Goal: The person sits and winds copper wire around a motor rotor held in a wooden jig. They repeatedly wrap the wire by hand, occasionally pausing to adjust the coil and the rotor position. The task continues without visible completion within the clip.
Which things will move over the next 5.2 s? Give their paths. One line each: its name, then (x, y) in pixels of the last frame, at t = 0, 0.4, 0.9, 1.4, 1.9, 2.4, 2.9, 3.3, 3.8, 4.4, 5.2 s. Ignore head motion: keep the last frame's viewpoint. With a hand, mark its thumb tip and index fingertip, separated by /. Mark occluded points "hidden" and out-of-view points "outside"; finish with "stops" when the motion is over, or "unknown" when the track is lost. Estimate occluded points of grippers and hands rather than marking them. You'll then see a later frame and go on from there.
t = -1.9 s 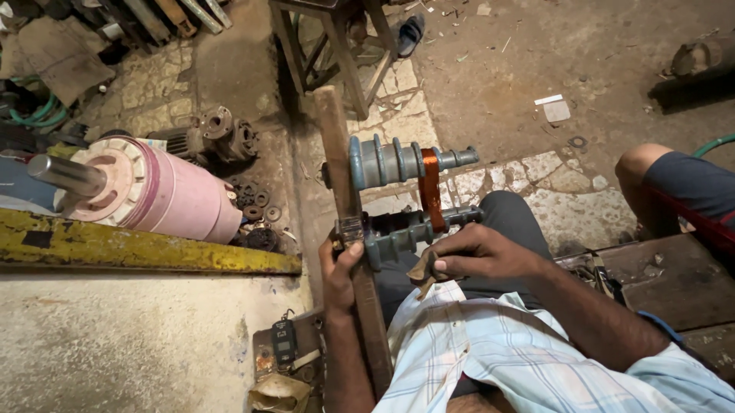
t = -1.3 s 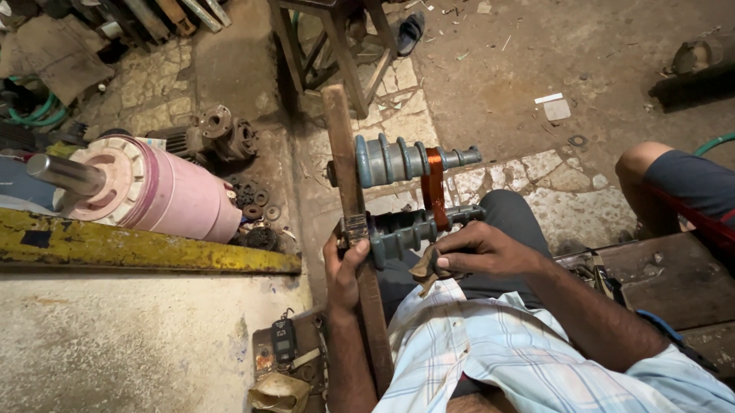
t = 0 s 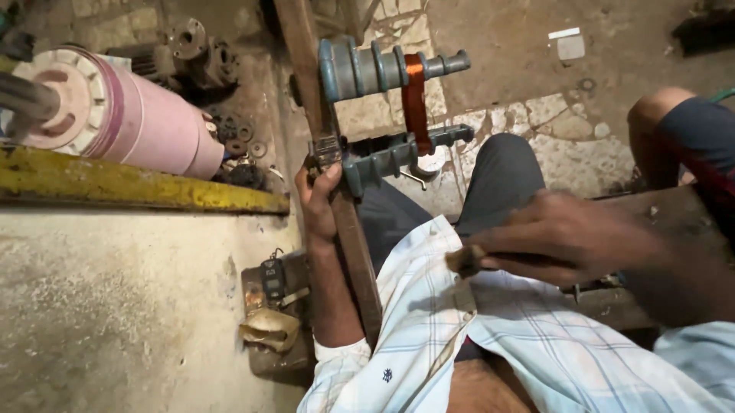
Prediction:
wooden winding jig with stepped blue cones and copper coil: (350, 75) (370, 92) (351, 79) (351, 87) (353, 94) (355, 92) (361, 89) (357, 99) (368, 99) (373, 99) (369, 95)
small brown wire-guiding scrap: (463, 262) (452, 26) (460, 236) (446, 243) (452, 256) (468, 211) (468, 101) (474, 226) (479, 124) (432, 39) (477, 175)
left hand: (332, 169)/(339, 157) (355, 188)/(359, 163) (338, 172)/(343, 159) (336, 184)/(336, 158) (339, 187)/(340, 162) (341, 184)/(340, 161) (341, 186)/(332, 162) (341, 187)/(342, 167) (349, 192)/(350, 171) (351, 203)/(341, 165) (348, 187)/(350, 169)
right hand: (485, 264)/(460, 249) (498, 26)/(484, 24) (488, 234)/(458, 224) (457, 245)/(456, 251) (473, 226)/(463, 233) (495, 197)/(474, 200) (491, 117)/(465, 117) (512, 207)/(492, 213) (507, 121)/(469, 123) (467, 49)/(452, 47) (511, 180)/(481, 176)

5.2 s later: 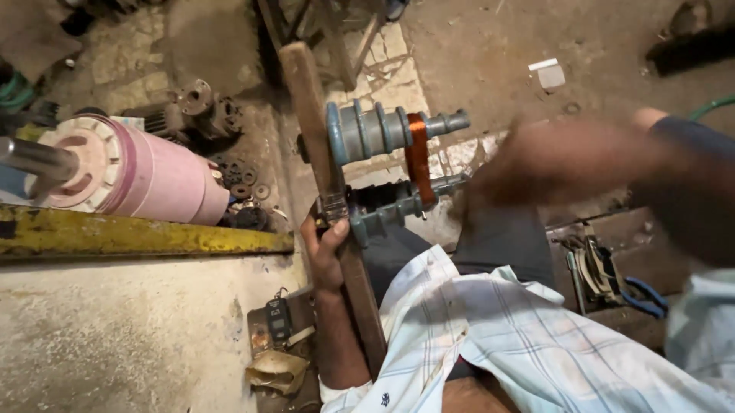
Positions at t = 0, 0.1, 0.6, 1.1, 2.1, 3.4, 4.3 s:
small brown wire-guiding scrap: (458, 206) (436, 82) (423, 74) (411, 62) hidden hidden hidden
left hand: (341, 224)/(342, 205) (350, 232)/(351, 209) (347, 233)/(348, 207) stops
right hand: (490, 210)/(463, 207) (480, 85)/(461, 78) (448, 108)/(432, 102) (433, 87)/(420, 85) (446, 209)/(413, 205) (447, 187)/(443, 178) (436, 217)/(421, 215)

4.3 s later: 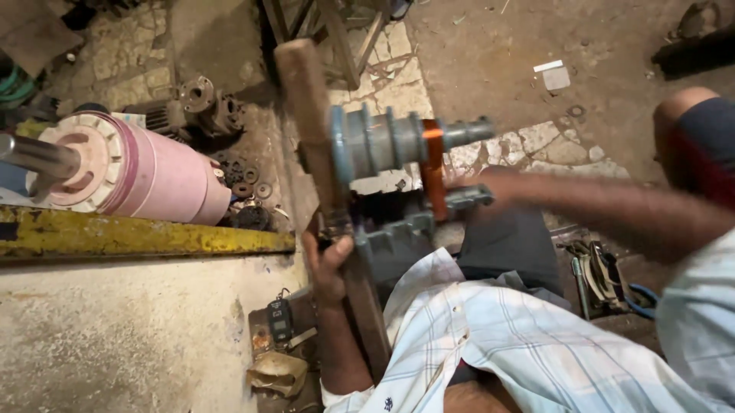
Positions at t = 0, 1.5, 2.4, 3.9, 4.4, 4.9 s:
wooden winding jig with stepped blue cones and copper coil: (361, 147) (361, 149) (366, 149) (376, 149) (364, 152) (365, 147)
small brown wire-guiding scrap: hidden (451, 143) (444, 125) hidden hidden (440, 241)
left hand: (345, 244)/(332, 210) (347, 238)/(343, 209) (351, 242)/(347, 209) (354, 253)/(336, 211) (347, 252)/(335, 211) (347, 241)/(337, 205)
right hand: (438, 226)/(423, 223) (482, 153)/(466, 153) (473, 140)/(457, 146) (431, 147)/(419, 143) (446, 196)/(433, 186) (452, 247)/(428, 245)

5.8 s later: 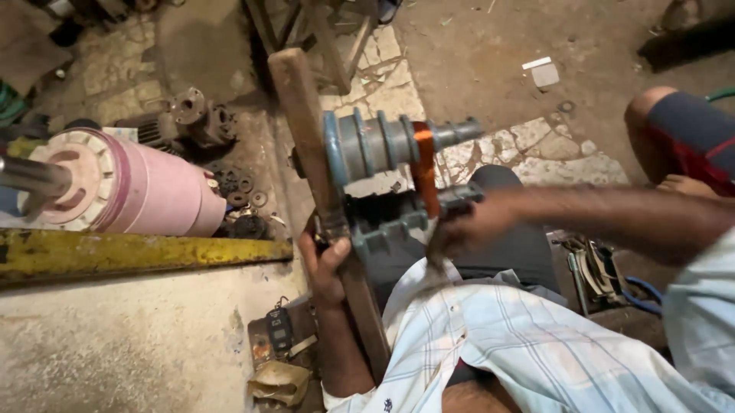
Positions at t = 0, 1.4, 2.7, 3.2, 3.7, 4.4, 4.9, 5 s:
wooden winding jig with stepped blue cones and copper coil: (353, 153) (340, 155) (346, 153) (353, 154) (353, 158) (371, 154) (356, 149) (367, 155)
small brown wire-guiding scrap: (435, 248) (455, 259) (460, 272) (459, 255) (448, 201) hidden hidden hidden
left hand: (343, 245)/(338, 210) (335, 239)/(328, 216) (337, 234)/(336, 210) (341, 238)/(341, 216) (343, 240)/(345, 224) (352, 242)/(352, 216) (340, 220)/(350, 205) (351, 225)/(358, 207)
right hand: (440, 254)/(431, 254) (484, 259)/(458, 260) (482, 259)/(476, 262) (483, 242)/(469, 248) (473, 200)/(443, 204) (445, 142)/(431, 138) (443, 208)/(425, 198) (445, 184)/(425, 192)

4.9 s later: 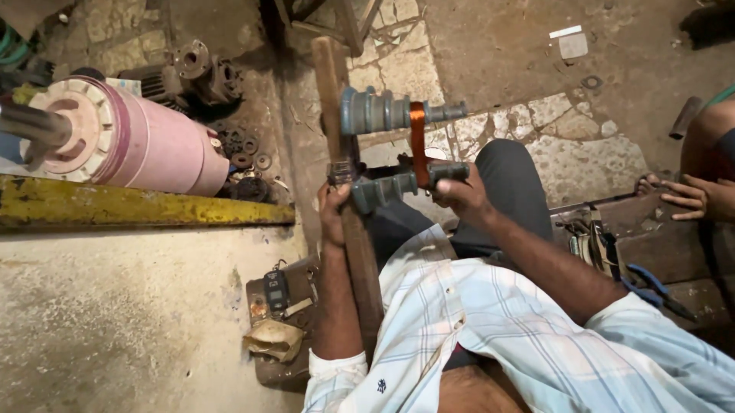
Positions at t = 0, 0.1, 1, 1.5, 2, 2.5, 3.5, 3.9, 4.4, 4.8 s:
wooden winding jig with stepped blue cones and copper coil: (364, 116) (375, 123) (371, 129) (371, 131) (374, 132) (356, 135) (352, 129) (360, 123) (366, 130) (369, 135)
left hand: (342, 187)/(354, 174) (353, 193)/(362, 176) (421, 171)/(399, 163) (430, 153)/(417, 164) (334, 153)/(301, 121) (339, 182)/(347, 167) (336, 178)/(339, 162) (345, 174)/(346, 161) (348, 178)/(341, 150) (312, 113)/(324, 105)
right hand: (447, 183)/(430, 172) (452, 158)/(431, 166) (443, 180)/(434, 193) (440, 182)/(434, 199) (443, 184)/(433, 201) (436, 194)/(421, 192) (427, 193)/(428, 184) (437, 177)/(430, 194) (435, 171)/(425, 186) (439, 178)/(428, 194)

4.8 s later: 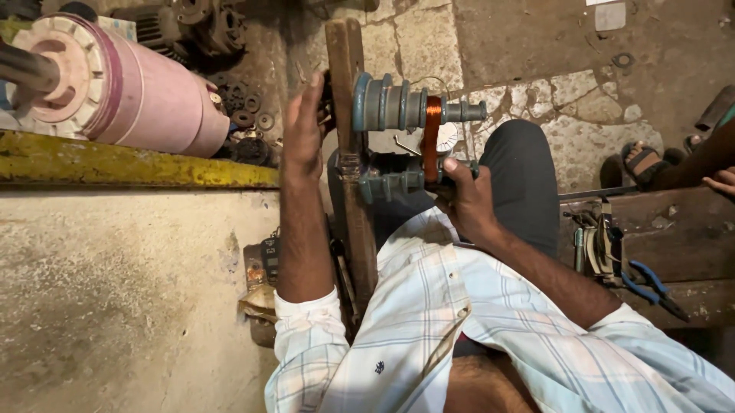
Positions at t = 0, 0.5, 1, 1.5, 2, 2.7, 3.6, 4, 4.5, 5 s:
wooden winding jig with stepped blue cones and copper coil: (377, 108) (376, 107) (378, 105) (368, 103) (396, 108) (377, 98) (371, 108) stops
left hand: (316, 78)/(329, 69) (348, 72)/(332, 27) (371, 103)/(378, 86) (469, 202)/(521, 155) (383, 119)/(407, 90) (423, 160)/(443, 143) (433, 177)/(441, 162) (422, 180)/(425, 172) (410, 178)/(419, 164) (418, 168)/(428, 162)
right hand: (450, 161)/(436, 176) (449, 161)/(437, 179) (446, 161)/(435, 178) (442, 177)/(437, 180) (447, 166)/(436, 168) (450, 167)/(440, 171) (443, 170)/(436, 187) (441, 171)/(435, 190) (438, 173)/(429, 189) (440, 172)/(437, 192)

